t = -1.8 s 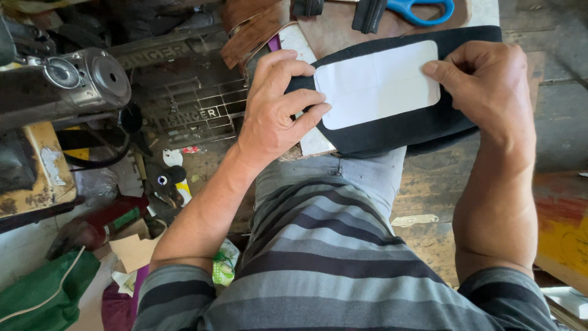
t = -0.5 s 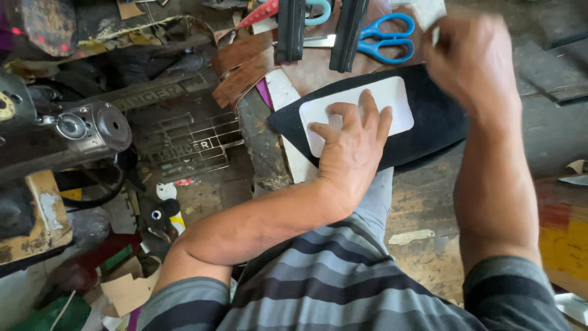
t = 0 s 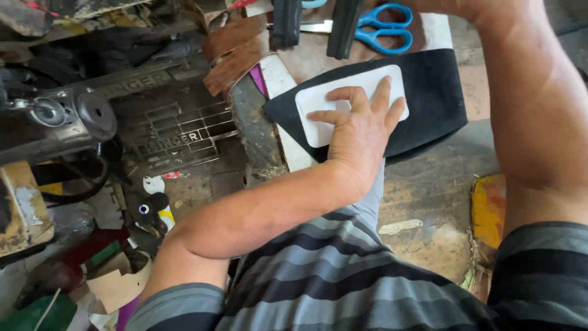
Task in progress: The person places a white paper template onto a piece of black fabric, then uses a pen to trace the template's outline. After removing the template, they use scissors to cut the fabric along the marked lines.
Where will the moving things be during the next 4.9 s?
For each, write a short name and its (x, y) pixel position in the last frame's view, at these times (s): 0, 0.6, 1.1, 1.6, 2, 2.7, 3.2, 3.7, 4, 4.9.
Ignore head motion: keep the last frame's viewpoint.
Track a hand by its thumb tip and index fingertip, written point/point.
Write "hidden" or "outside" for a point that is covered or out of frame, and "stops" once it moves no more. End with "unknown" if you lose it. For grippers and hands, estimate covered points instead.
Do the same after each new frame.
pen with black cap: hidden (448, 41) (352, 67) (374, 58) (440, 40) (317, 62) (419, 42) (354, 59) (319, 64) (425, 38)
left hand: (366, 124)/(403, 96) (370, 119)/(405, 96) (368, 121)/(377, 104) (369, 117)/(387, 93) (372, 121)/(405, 97) (360, 120)/(361, 105) (370, 123)/(405, 96) (365, 118)/(381, 97) (361, 120)/(368, 102) (375, 121)/(405, 96)

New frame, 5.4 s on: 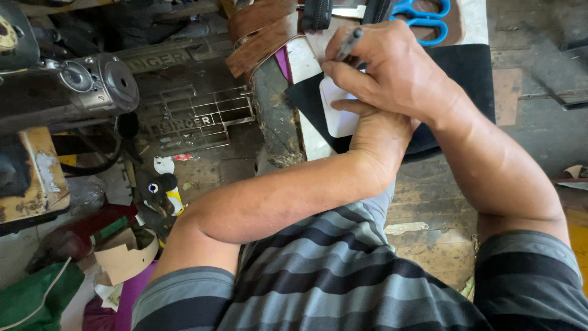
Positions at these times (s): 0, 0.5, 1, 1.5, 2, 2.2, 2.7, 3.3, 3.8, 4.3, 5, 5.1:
pen with black cap: (345, 50) (444, 34) (482, 46) (492, 100) (476, 49) (488, 85) (476, 44) (439, 40) (485, 44) (495, 96) (459, 36) (447, 37)
left hand: (384, 114)/(386, 99) (401, 116)/(433, 95) (394, 113)/(433, 92) (396, 115)/(429, 88) (391, 118)/(429, 87) (390, 115)/(430, 88) (391, 110)/(427, 85) (394, 108)/(426, 83) (390, 115)/(426, 84) stops
right hand: (329, 62)/(338, 63) (421, 42)/(421, 54) (455, 48)/(451, 65) (466, 96)/(467, 99) (457, 50)/(450, 75) (465, 80)/(466, 86) (460, 48)/(455, 61) (422, 45)/(426, 49) (459, 45)/(456, 55) (470, 90)/(469, 98) (440, 35)/(437, 56) (428, 38)/(428, 49)

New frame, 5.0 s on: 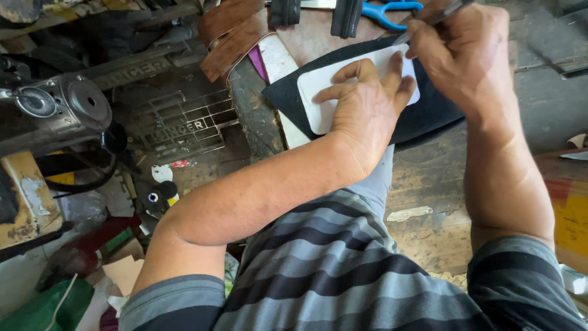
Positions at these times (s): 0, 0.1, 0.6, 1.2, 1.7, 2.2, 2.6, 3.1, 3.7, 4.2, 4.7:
pen with black cap: (435, 19) (421, 21) (451, 22) (472, 80) (470, 87) (461, 93) (469, 86) (443, 92) (466, 49) (467, 81) (438, 92)
left hand: (376, 104)/(409, 73) (376, 103)/(407, 75) (377, 102)/(409, 72) (372, 107)/(413, 86) (374, 101)/(407, 96) (378, 104)/(403, 102) (377, 101)/(401, 99) (374, 105)/(404, 99) (375, 100)/(408, 97) (369, 109)/(409, 97) (339, 102)/(397, 99)
right hand: (415, 20)/(414, 42) (402, 24)/(404, 36) (421, 25)/(419, 43) (446, 78)/(449, 82) (445, 86)/(448, 91) (435, 93)/(438, 98) (439, 89)/(441, 94) (424, 92)/(425, 98) (443, 54)/(443, 60) (442, 77)/(445, 82) (414, 96)/(413, 102)

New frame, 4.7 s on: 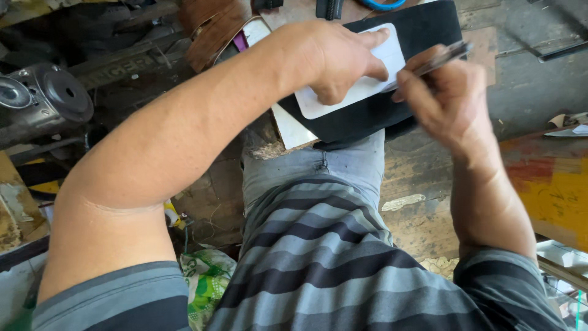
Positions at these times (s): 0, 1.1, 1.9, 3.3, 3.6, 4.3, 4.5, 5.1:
pen with black cap: (427, 68) (393, 83) (365, 101) (450, 30) (436, 10) (411, 89) (380, 94) (356, 104)
left hand: (330, 85)/(387, 80) (312, 99)/(378, 89) (314, 101)/(357, 98) (316, 90)/(383, 86) (318, 85)/(383, 88) (314, 94)/(381, 88) (315, 98)/(379, 83) (316, 88)/(372, 87)
right hand: (404, 73)/(403, 80) (368, 86)/(369, 96) (345, 104)/(349, 111) (431, 43)/(431, 50) (424, 15)/(428, 24) (389, 86)/(395, 92) (354, 97)/(358, 100) (328, 110)/(332, 117)

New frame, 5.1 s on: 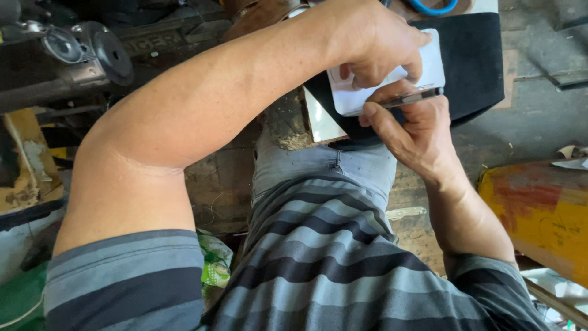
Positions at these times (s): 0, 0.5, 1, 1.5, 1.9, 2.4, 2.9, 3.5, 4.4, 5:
pen with black cap: (397, 102) (393, 100) (407, 97) (386, 101) (387, 88) (369, 72) (389, 95) (384, 97) (389, 100) (434, 90)
left hand: (353, 82)/(408, 88) (355, 79)/(405, 86) (355, 76)/(395, 88) (356, 77)/(396, 86) (368, 52)/(399, 76) (445, 54)/(409, 57) (441, 61)/(407, 63) (445, 62)/(407, 63) (419, 66)/(416, 39) (358, 88)/(410, 72)
right hand: (367, 105)/(369, 113) (364, 101)/(365, 104) (381, 100)/(383, 107) (366, 100)/(365, 109) (360, 91)/(359, 96) (347, 69)/(349, 66) (361, 91)/(363, 103) (360, 89)/(362, 98) (364, 95)/(366, 106) (405, 90)/(401, 100)

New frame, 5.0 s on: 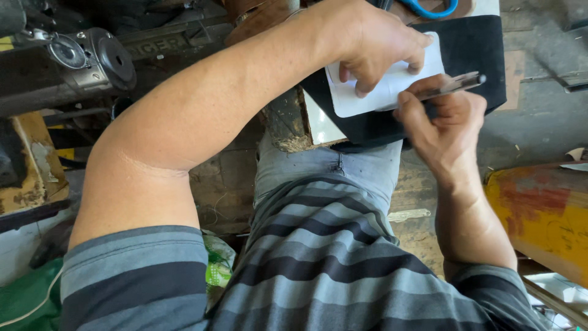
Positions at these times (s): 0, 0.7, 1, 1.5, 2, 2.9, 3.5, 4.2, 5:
white paper template: (386, 75) (386, 75) (386, 75) (386, 75) (386, 75) (386, 75) (386, 75) (386, 74) (386, 89)
pen with black cap: (433, 94) (434, 98) (519, 71) (373, 34) (374, 27) (426, 16) (480, 10) (433, 32) (426, 99)
left hand: (357, 91)/(410, 75) (369, 84)/(415, 76) (385, 93)/(403, 85) (390, 99)/(398, 83) (390, 101)/(397, 90) (395, 98)/(416, 72) (394, 100)/(418, 74) (399, 112)/(400, 88) (407, 137)/(414, 106)
right hand: (403, 93)/(400, 103) (401, 100)/(402, 109) (480, 64)/(470, 80) (351, 48)/(354, 52) (349, 41)/(354, 49) (396, 22)/(400, 26) (444, 18)/(444, 24) (433, 56)/(426, 14) (444, 97)/(421, 77)

